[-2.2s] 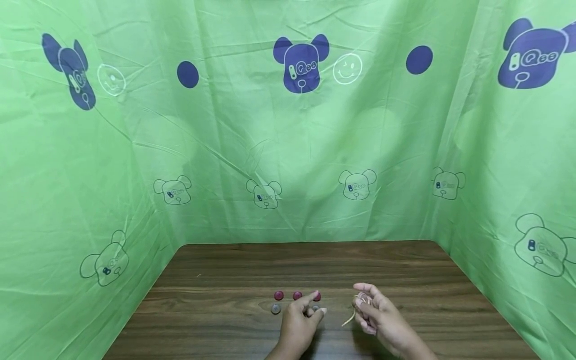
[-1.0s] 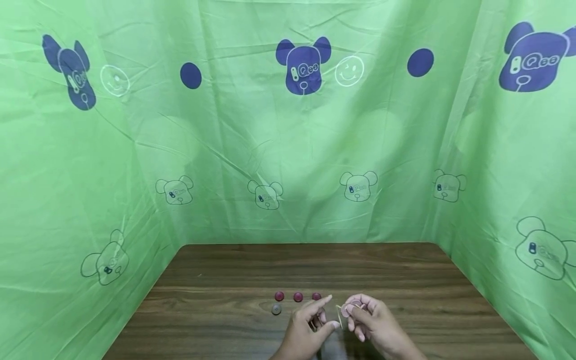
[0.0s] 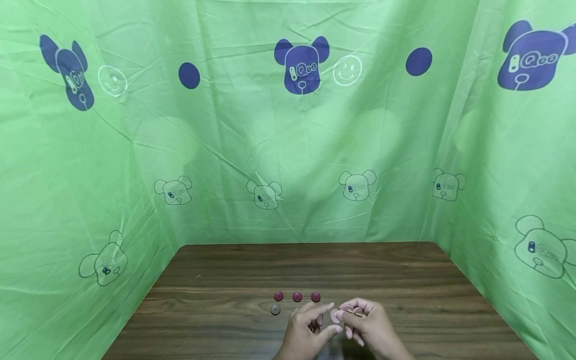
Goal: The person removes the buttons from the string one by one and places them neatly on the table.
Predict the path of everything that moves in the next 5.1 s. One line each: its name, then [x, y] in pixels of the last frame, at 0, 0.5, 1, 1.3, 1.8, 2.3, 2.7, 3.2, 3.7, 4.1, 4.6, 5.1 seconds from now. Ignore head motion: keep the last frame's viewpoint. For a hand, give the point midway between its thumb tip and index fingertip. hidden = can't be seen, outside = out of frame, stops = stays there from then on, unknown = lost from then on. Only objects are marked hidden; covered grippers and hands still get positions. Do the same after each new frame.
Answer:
yellow string: [347, 312] [344, 314] [344, 318] [345, 318] [338, 312] [338, 309] [335, 308] [332, 307] [330, 307] [330, 311] [340, 312] [341, 311]
pink button: [336, 316] [334, 317] [334, 318] [334, 317] [330, 314] [325, 313] [316, 311] [308, 310] [297, 310] [288, 312] [279, 311] [272, 314]
left hand: [338, 321] [337, 321] [337, 323] [337, 321] [332, 317] [327, 317] [319, 313] [309, 314] [298, 314] [289, 315] [278, 316] [273, 317]
right hand: [337, 318] [336, 320] [335, 321] [338, 323] [341, 318] [343, 313] [345, 313] stops

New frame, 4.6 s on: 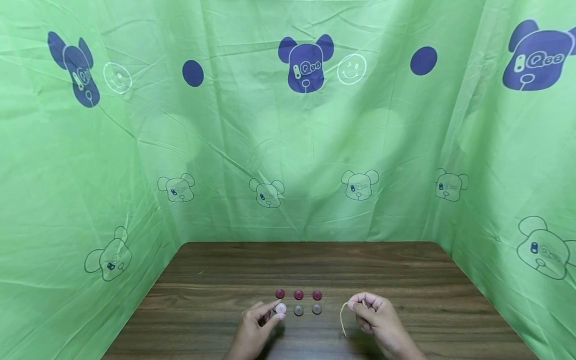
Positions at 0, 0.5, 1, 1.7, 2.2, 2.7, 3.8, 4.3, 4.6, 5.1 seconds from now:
pink button: [281, 309] [274, 311] [275, 315] stops
pink button: hidden hidden hidden hidden hidden hidden [357, 301] [354, 303] [348, 299] [343, 303]
left hand: [280, 313] [275, 315] [275, 318] [276, 322] [276, 322] [279, 319] [282, 313] [287, 313] [287, 313] [297, 312]

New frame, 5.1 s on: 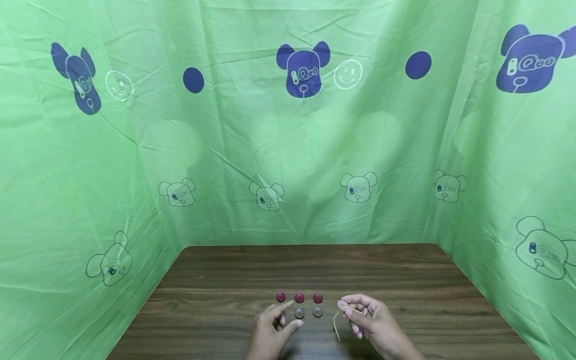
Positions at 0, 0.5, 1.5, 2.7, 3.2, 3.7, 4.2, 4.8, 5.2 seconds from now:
pink button: [343, 305] [342, 306] [342, 306] [338, 309] [332, 309] [322, 309] [312, 308] [303, 309] [300, 310]
left hand: [297, 315] [313, 312] [336, 310] [340, 314] [334, 314] [324, 314] [313, 313] [303, 314] [300, 314]

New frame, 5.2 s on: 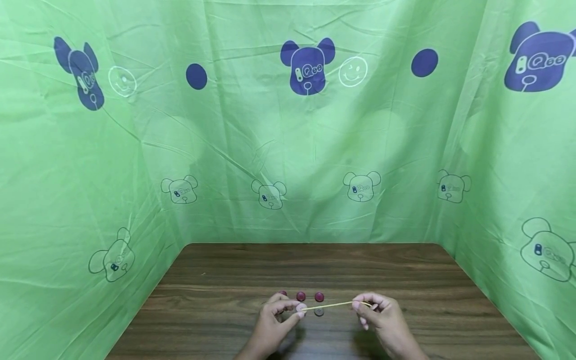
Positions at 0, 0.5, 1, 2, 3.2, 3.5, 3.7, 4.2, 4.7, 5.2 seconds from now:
yellow string: [337, 305] [348, 302] [351, 303] [351, 303] [348, 305] [352, 301] [349, 301] [355, 321] [358, 319] [355, 310]
pink button: [301, 309] [300, 312] [303, 317] [301, 323] stops
pink button: hidden hidden hidden hidden hidden [369, 301] [368, 302] [364, 301] [359, 302] [352, 299]
left hand: [302, 313] [300, 317] [303, 322] [301, 329] [302, 332] [301, 330] [300, 330] [300, 327] [300, 323] [303, 319]
right hand: [353, 308] [358, 302] [358, 302] [358, 303] [356, 306] [358, 301] [361, 299] [357, 301] [359, 301] [353, 305]

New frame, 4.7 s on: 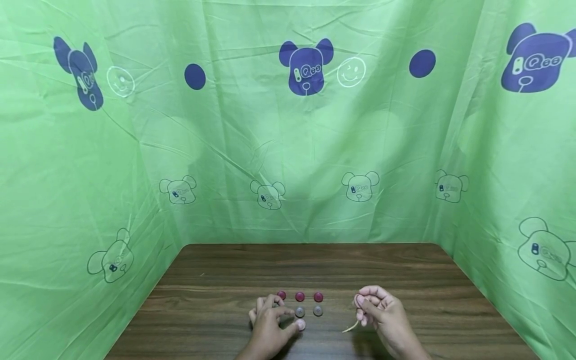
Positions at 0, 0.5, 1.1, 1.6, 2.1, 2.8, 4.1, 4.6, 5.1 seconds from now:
yellow string: [356, 318] [354, 310] [345, 305] [343, 308] [352, 305] [354, 309] [345, 307] [353, 299] [357, 296]
pink button: [358, 301] [350, 299] [350, 300] [349, 300] [347, 302] [344, 308] [336, 308] stops
left hand: [299, 323] [302, 319] [312, 319] [330, 312] [340, 308] [343, 312] [336, 313] stops
right hand: [357, 301] [352, 304] [352, 306] [349, 307] [347, 309] [344, 314] [351, 311] [365, 298] [373, 292]

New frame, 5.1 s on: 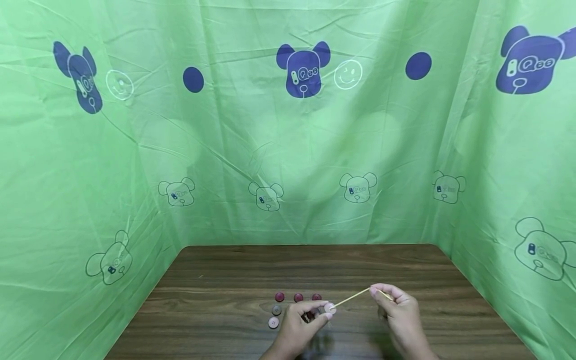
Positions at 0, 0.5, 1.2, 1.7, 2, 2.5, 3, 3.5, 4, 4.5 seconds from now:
yellow string: [355, 296] [364, 291] [385, 293] [390, 292] [390, 292] [389, 293] [389, 294] [390, 293] [387, 295] [384, 295]
pink button: [330, 309] [329, 309] [327, 311] [326, 314] [323, 316] [320, 320] [317, 323] stops
left hand: [331, 313] [330, 314] [327, 317] [327, 319] [324, 319] [322, 324] [320, 328] [318, 330] stops
right hand: [371, 292] [384, 285] [392, 282] [397, 281] [397, 282] [395, 283] [395, 284] [396, 285] [390, 286] [387, 287]

